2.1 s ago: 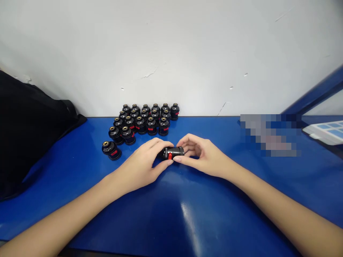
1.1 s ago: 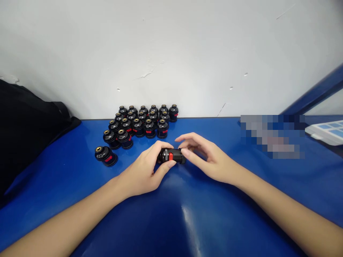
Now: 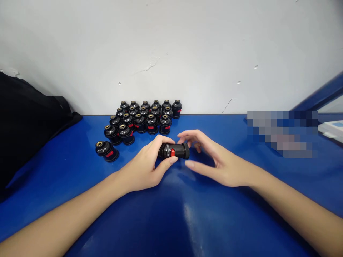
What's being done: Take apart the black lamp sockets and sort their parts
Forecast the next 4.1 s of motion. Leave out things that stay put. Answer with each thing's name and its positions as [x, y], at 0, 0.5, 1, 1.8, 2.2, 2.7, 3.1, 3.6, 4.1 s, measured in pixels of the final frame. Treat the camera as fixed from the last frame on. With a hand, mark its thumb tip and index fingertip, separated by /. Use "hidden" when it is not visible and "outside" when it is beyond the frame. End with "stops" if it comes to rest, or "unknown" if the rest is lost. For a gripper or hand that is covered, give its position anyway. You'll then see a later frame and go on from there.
black lamp socket body with red label: [175, 151] [175, 151] [174, 150] [173, 147] stops
black plastic socket ring: [186, 151] [186, 149] [185, 149] [185, 148] [183, 147] [184, 146] [190, 132] [193, 135] [189, 127]
black domed socket cap: [165, 151] [164, 150] [164, 150] [162, 145] stops
left hand: [176, 158]/[175, 147] [175, 158]/[174, 147] [174, 157]/[175, 147] [171, 147]/[172, 145] [170, 145]/[170, 147] [169, 143]/[169, 148] [169, 146]/[169, 143] [170, 148]/[170, 142] [172, 148]/[171, 142]
right hand: [184, 159]/[179, 139] [182, 160]/[178, 142] [183, 154]/[182, 145] [181, 160]/[177, 141] [182, 156]/[179, 142] [181, 155]/[179, 142] [189, 139]/[185, 128] [194, 137]/[188, 133] [187, 149]/[186, 130]

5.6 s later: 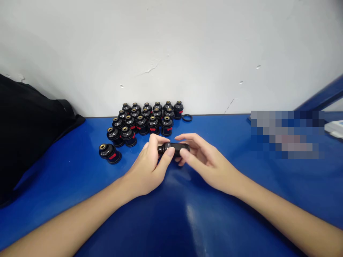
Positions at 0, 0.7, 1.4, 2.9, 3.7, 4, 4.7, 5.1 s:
black lamp socket body with red label: [177, 149] [178, 150] [190, 138] [211, 115] [210, 111] stops
black domed socket cap: [164, 148] [166, 148] [166, 145] [171, 149] stops
left hand: [172, 149]/[168, 146] [173, 151]/[171, 145] [170, 150]/[169, 137] [172, 156]/[172, 144] stops
right hand: [178, 152]/[175, 144] [178, 149]/[176, 148] [188, 144]/[186, 132] [210, 128]/[207, 112] [210, 122]/[207, 109] [210, 121]/[205, 110] [204, 124]/[203, 107] [190, 130]/[184, 121]

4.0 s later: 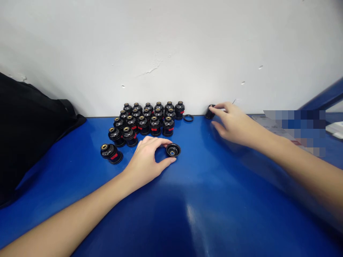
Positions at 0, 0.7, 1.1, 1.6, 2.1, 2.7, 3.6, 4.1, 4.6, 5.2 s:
black lamp socket body with red label: [211, 111] [208, 111] [209, 111] [207, 111] [214, 112] [211, 111] [212, 109] [212, 109] [213, 105] [216, 105]
right hand: [211, 122]/[206, 110] [206, 125]/[205, 107] [192, 131]/[186, 121] [198, 122]/[199, 110] [206, 125]/[209, 110] [204, 125]/[207, 108] [182, 155]/[178, 157] [188, 159]/[179, 141] [207, 120]/[208, 106] [210, 118]/[212, 104]

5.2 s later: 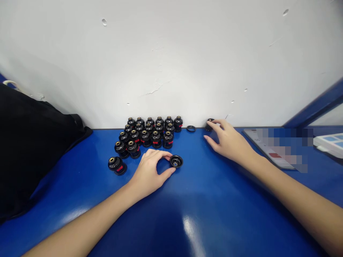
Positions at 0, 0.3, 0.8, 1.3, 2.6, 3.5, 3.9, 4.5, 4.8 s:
black domed socket cap: [176, 161] [176, 161] [176, 160] [176, 160] [176, 160] [196, 128] stops
black lamp socket with red label: [178, 124] [178, 124] [178, 124] [178, 124] [178, 124] [178, 124] [178, 124] [185, 148] [184, 158]
left hand: [173, 168]/[173, 158] [172, 168]/[173, 158] [172, 167]/[173, 158] [172, 167]/[173, 157] [172, 167]/[172, 157] [169, 164]/[170, 156] stops
right hand: [205, 135]/[206, 122] [205, 135]/[205, 122] [206, 135]/[207, 121] [207, 135]/[207, 125] [195, 150]/[188, 142] [199, 131]/[195, 131] [183, 128]/[177, 118] [184, 149]/[184, 140] [182, 166]/[182, 152]

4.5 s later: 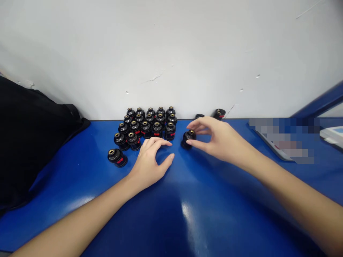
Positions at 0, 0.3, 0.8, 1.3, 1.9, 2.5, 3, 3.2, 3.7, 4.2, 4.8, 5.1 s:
black lamp socket with red label: [188, 139] [186, 150] [182, 147] [178, 156] [177, 154] stops
black plastic socket ring: hidden hidden [193, 151] [188, 154] [187, 153] stops
left hand: [171, 155]/[172, 146] [170, 154]/[172, 146] [170, 159]/[168, 135] [180, 164]/[182, 151] [178, 160]/[180, 151] [178, 160]/[180, 153] [177, 158]/[179, 152] [177, 158]/[178, 152] [177, 158]/[178, 151] [177, 158]/[178, 150] [177, 159]/[179, 150] [175, 156]/[176, 152]
right hand: [187, 140]/[187, 130] [185, 158]/[186, 144] [187, 157]/[181, 132] [186, 160]/[185, 152] [183, 160]/[181, 151] [186, 153]/[181, 148] [186, 156]/[181, 149] [184, 166]/[181, 145] [184, 163]/[180, 146] [182, 163]/[181, 144] [182, 158]/[181, 142] [182, 159]/[181, 148]

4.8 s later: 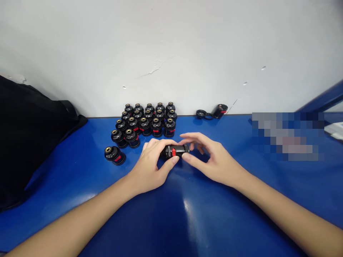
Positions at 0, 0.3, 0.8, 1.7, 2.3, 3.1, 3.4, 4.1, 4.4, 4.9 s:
left hand: [177, 156]/[179, 147] [175, 153]/[176, 148] [175, 152]/[175, 148] [175, 154]/[178, 146] [175, 153]/[177, 147] [172, 148]/[173, 149] [175, 154]/[178, 147] [174, 150]/[175, 149] [173, 150]/[175, 146] [170, 145]/[171, 146]
right hand: [181, 155]/[180, 138] [182, 156]/[181, 144] [182, 158]/[181, 144] [185, 148]/[182, 145] [184, 150]/[181, 148] [184, 161]/[182, 146] [182, 152]/[180, 146] [182, 151]/[182, 146] [180, 161]/[181, 138] [185, 149]/[189, 137]

